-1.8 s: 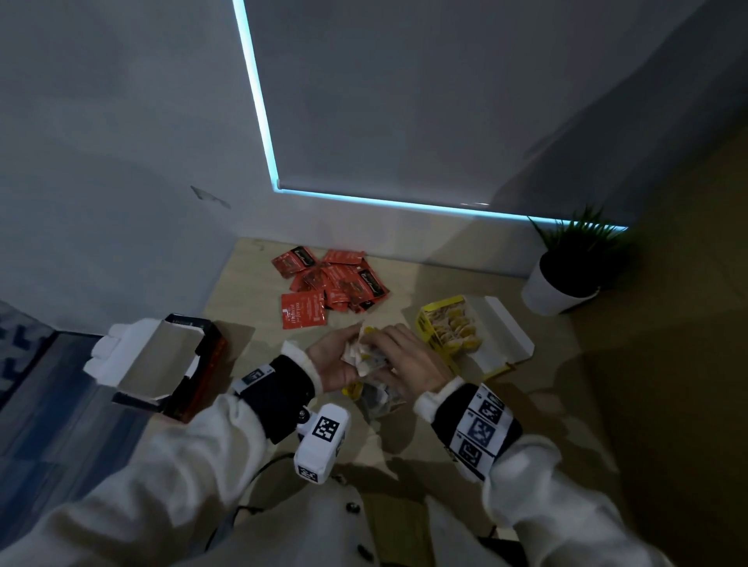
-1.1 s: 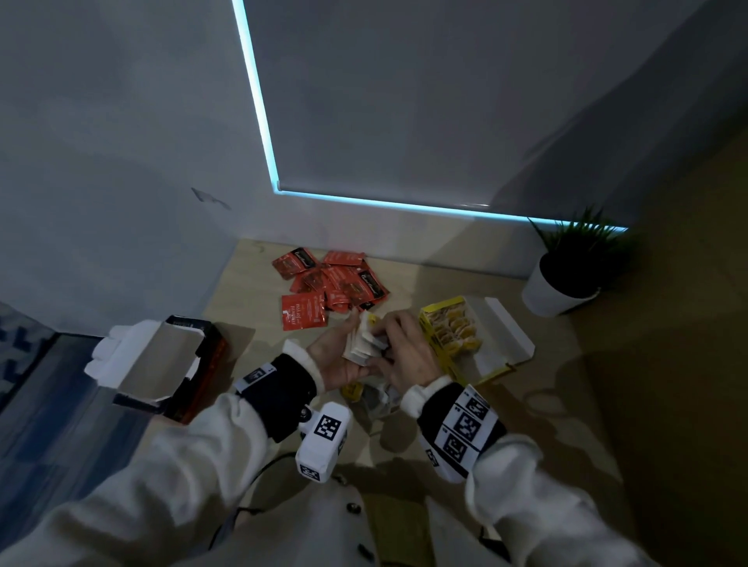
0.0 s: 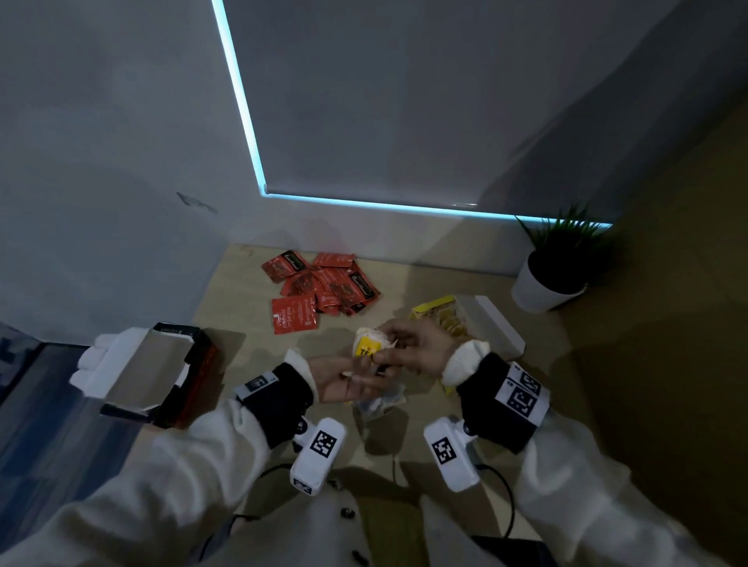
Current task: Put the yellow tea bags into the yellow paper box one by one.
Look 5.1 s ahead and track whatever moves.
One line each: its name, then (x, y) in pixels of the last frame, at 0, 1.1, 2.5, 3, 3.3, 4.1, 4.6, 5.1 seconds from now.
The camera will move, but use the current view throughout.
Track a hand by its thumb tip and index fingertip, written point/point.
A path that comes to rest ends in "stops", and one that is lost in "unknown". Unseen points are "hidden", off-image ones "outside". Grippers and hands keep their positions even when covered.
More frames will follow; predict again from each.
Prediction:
yellow paper tea box: (459, 321) (453, 338) stops
yellow-tag tea bag: (345, 393) (345, 393) (345, 393) (326, 385) (328, 346) (327, 348) (340, 353) (347, 346)
yellow-tag tea bag: hidden hidden (365, 381) (365, 381) (369, 368) (364, 344) (349, 349) (355, 342)
left hand: (390, 355)/(406, 354) (415, 336)/(429, 320) (335, 390)/(332, 371) (318, 371)/(318, 360) (324, 333)/(327, 329) (327, 352)/(332, 345) (343, 330)/(359, 332) (340, 303)/(376, 324)
right hand: (376, 358)/(370, 338) (454, 357)/(447, 340) (393, 358)/(403, 353) (376, 386)/(386, 383) (387, 365)/(391, 356) (373, 340)/(377, 325) (351, 355)/(343, 333) (358, 344)/(347, 316)

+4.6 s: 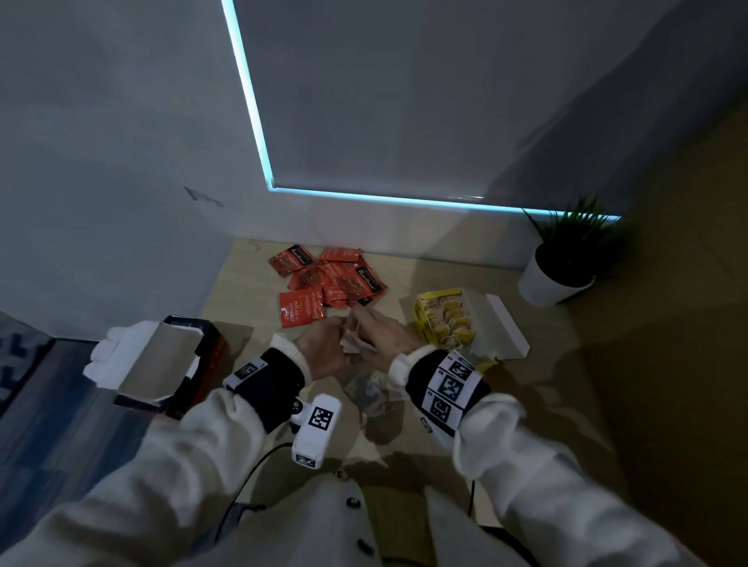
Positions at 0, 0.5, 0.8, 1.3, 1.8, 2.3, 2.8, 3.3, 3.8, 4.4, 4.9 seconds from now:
yellow-tag tea bag: (349, 344) (356, 337) (355, 332) (351, 338) (344, 347) (369, 351) (370, 349) (370, 343) (397, 359) hidden hidden
yellow-tag tea bag: (356, 341) (362, 334) (361, 327) (351, 331) (345, 341) (370, 346) (371, 345) (371, 338) (398, 357) hidden hidden
yellow-tag tea bag: (398, 382) (398, 382) (398, 382) (398, 382) (400, 373) (377, 335) (372, 340) (373, 333) (401, 354) hidden hidden
left hand: (350, 322)/(366, 324) (348, 296)/(384, 317) (341, 293)/(386, 315) (360, 332)/(369, 330) (340, 312)/(363, 334) (354, 300)/(404, 338) (355, 298)/(403, 339) (367, 303)/(393, 333) (397, 383)/(380, 318) (422, 346)/(442, 332) unknown
right hand: (359, 347)/(351, 326) (366, 336)/(354, 309) (368, 348)/(369, 338) (403, 336)/(392, 329) (398, 382)/(401, 366) (373, 349)/(373, 316) (374, 338)/(382, 338) (372, 350)/(379, 349) (396, 370)/(391, 342) (481, 349)/(474, 331) unknown

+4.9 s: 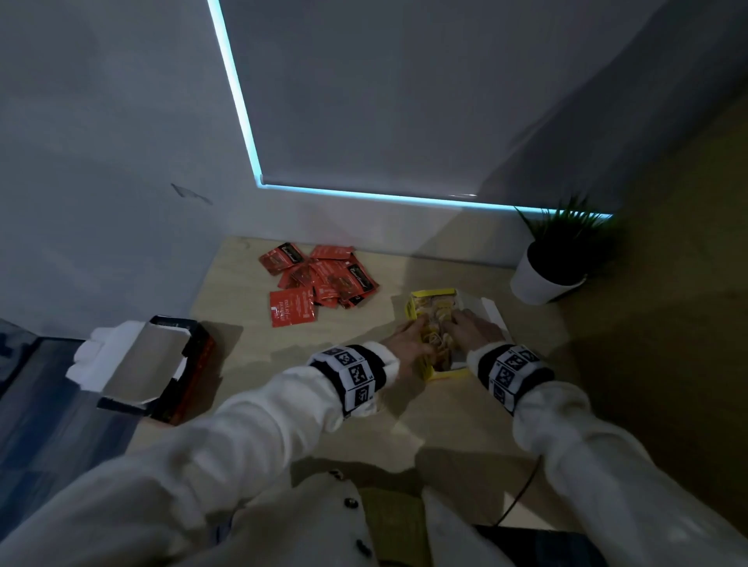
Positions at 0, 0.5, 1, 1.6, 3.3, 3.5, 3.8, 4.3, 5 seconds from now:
yellow-tag tea bag: (358, 400) (358, 400) (359, 398) (365, 351) hidden hidden hidden hidden hidden

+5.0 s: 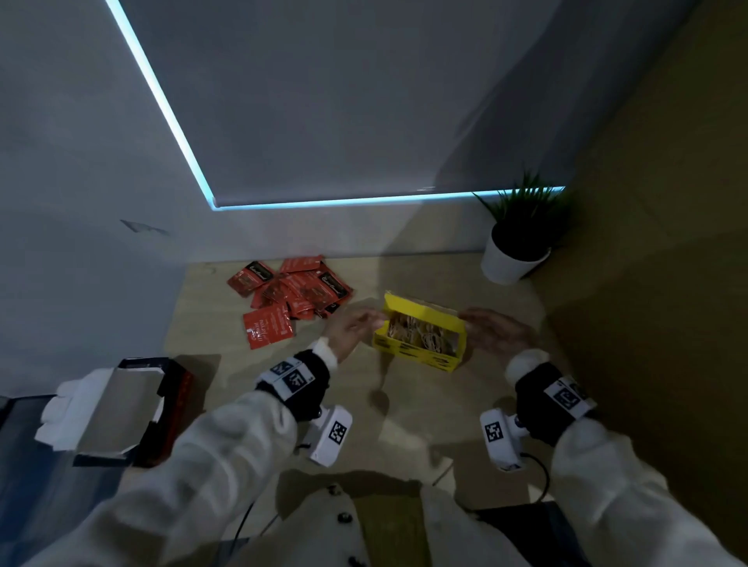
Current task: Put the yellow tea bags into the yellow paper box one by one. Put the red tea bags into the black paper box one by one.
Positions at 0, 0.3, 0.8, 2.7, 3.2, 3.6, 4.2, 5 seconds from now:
yellow paper tea box: (421, 333) (419, 331) (419, 328) (397, 275) stops
pile of red tea sachets: (291, 297) (291, 297) (291, 297) (289, 295) (328, 381) (355, 390) (361, 409) (361, 409)
red tea sachet: hidden hidden hidden hidden hidden hidden (322, 371) (368, 378)
red tea sachet: hidden hidden hidden hidden hidden hidden (411, 350) (399, 402)
left hand: (383, 322)/(384, 315) (384, 316)/(386, 316) (378, 331)/(377, 319) (275, 299)/(271, 274) (321, 389)/(315, 338) (339, 379)/(334, 358) (326, 381)/(314, 371) (351, 399)/(360, 386)
right hand: (462, 319)/(460, 314) (455, 344)/(452, 325) (460, 357)/(456, 337) (298, 299)/(294, 273) (353, 400)/(331, 353) (383, 407)/(379, 349) (404, 345)/(412, 342) (402, 410)/(373, 389)

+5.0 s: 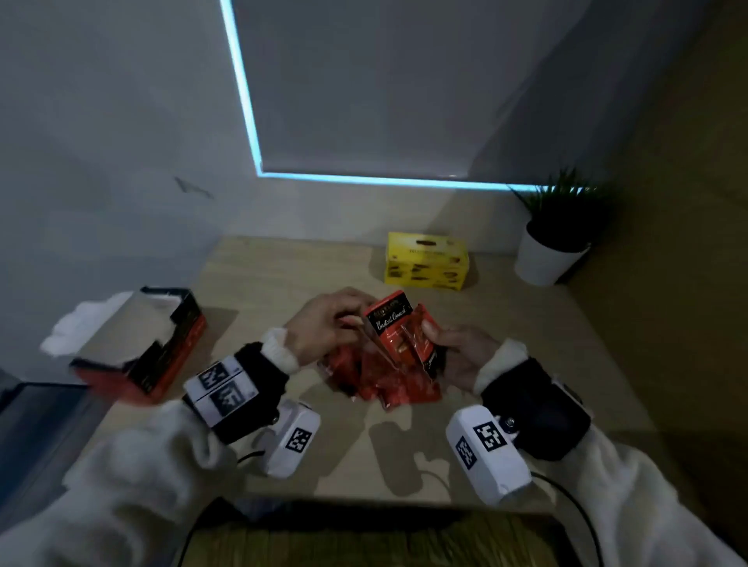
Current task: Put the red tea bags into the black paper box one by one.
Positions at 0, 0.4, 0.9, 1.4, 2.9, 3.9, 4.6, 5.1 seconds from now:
black and red paper tea box: (138, 345) (138, 345) (138, 345) (138, 345) (138, 345) (332, 278) (326, 291) (331, 294)
red tea sachet: (389, 324) (380, 383) (360, 358) (363, 360) (374, 341) (376, 246) (297, 271) (306, 271)
red tea sachet: (423, 340) (422, 394) (396, 362) (406, 331) (380, 332) (380, 241) (301, 270) (310, 271)
left hand: (368, 344)/(379, 332) (372, 379)/(388, 360) (371, 329)/(396, 337) (361, 310)/(387, 333) (361, 334)/(323, 286) (329, 278)/(320, 239) (296, 298)/(288, 263) (290, 290)/(272, 250)
right hand: (427, 336)/(395, 335) (409, 373)/(410, 374) (390, 343)/(389, 342) (404, 314)/(417, 316) (379, 319)/(383, 308) (389, 230)/(383, 221) (305, 276)/(302, 275) (335, 256)/(319, 245)

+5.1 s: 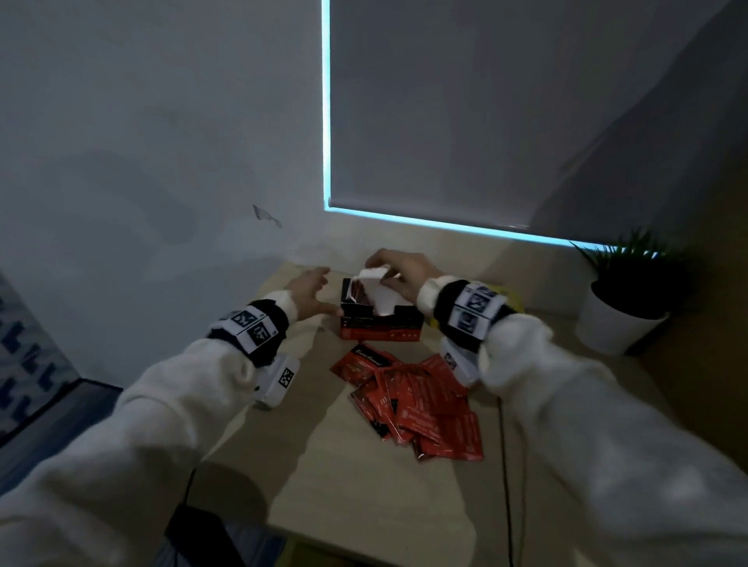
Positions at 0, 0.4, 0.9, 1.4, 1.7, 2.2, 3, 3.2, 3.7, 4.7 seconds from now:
red tea sachet: hidden hidden (402, 356) (400, 323) (415, 318) (407, 326) (397, 362) (399, 369) (392, 352) (407, 357)
red tea sachet: hidden hidden (451, 355) (473, 339) (457, 337) (475, 346) (425, 346) (429, 338) (443, 332) (417, 345)
left hand: (338, 312)/(327, 273) (395, 378)/(382, 362) (389, 355)/(387, 350) (396, 328)/(396, 324) (418, 338)/(427, 319) (413, 336)/(419, 338) (411, 300)/(443, 336) (406, 315)/(437, 347) (418, 344)/(423, 336) (406, 291)/(441, 318)
right hand: (387, 283)/(372, 271) (398, 438)/(401, 373) (464, 342)/(448, 318) (483, 336)/(491, 326) (467, 334)/(478, 322) (478, 341)/(490, 327) (433, 332)/(424, 313) (434, 324)/(432, 308) (458, 330)/(478, 333) (413, 322)/(437, 324)

